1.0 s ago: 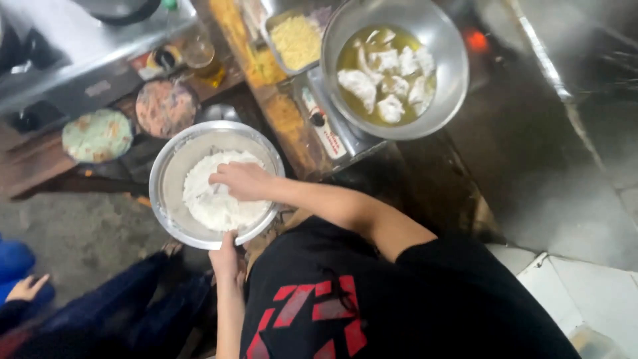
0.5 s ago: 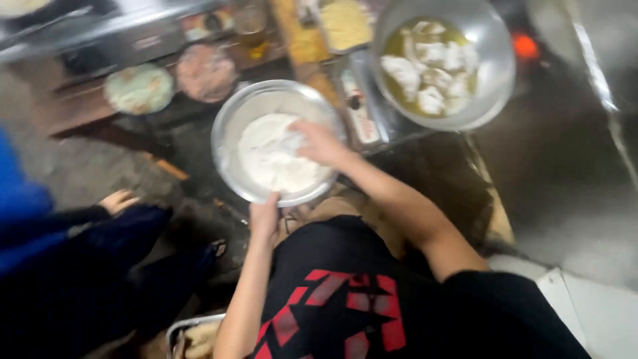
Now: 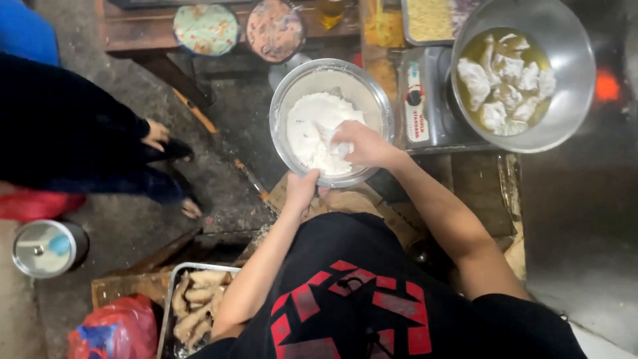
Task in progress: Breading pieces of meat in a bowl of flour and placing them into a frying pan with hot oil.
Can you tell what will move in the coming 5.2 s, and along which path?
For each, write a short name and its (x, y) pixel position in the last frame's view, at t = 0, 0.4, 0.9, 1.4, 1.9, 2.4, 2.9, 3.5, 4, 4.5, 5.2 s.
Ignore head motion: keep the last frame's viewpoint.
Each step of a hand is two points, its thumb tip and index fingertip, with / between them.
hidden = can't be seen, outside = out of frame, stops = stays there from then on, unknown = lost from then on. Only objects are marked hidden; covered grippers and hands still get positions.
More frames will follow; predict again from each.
steel bowl of flour: (331, 123) (338, 121) (334, 124) (328, 121) (325, 121) (335, 117) (340, 116) (334, 109) stops
flour-coated piece of meat: (337, 146) (323, 147) (334, 143) (336, 133) (328, 144) (344, 128) (469, 68) (555, 51) (547, 55) (532, 56) (532, 56)
left hand: (329, 163)/(309, 165) (328, 169)/(313, 171) (325, 172)/(312, 175) (322, 168)/(306, 172) (322, 167)/(307, 171) (336, 160)/(312, 161) (338, 161)/(317, 161) (339, 157)/(323, 145) stops
right hand: (345, 159)/(332, 141) (331, 166)/(309, 146) (341, 160)/(330, 134) (342, 149)/(330, 123) (335, 155)/(324, 130) (350, 137)/(340, 122) (462, 89)/(479, 62) (557, 59)/(571, 40) (554, 59)/(568, 53) (547, 58)/(547, 51) (561, 60)/(549, 50)

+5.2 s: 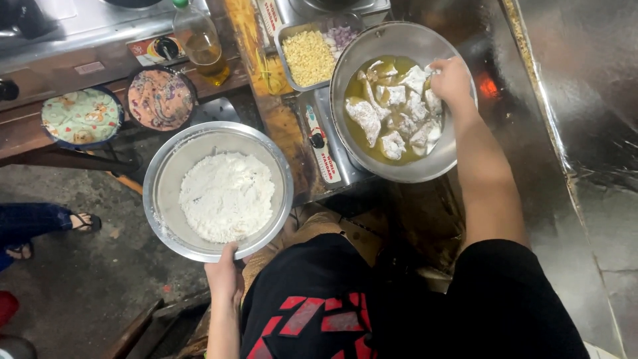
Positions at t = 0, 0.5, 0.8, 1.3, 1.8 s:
steel bowl of flour: (218, 191) (210, 199) (210, 207) (137, 255) (82, 339)
left hand: (237, 243)/(223, 228) (231, 252)/(217, 236) (230, 255)/(210, 247) (174, 294)/(180, 290) (138, 351)/(157, 340)
right hand: (441, 77)/(430, 68) (450, 51)/(444, 32) (384, 66)/(368, 40) (178, 206)/(144, 197) (84, 271)/(44, 276)

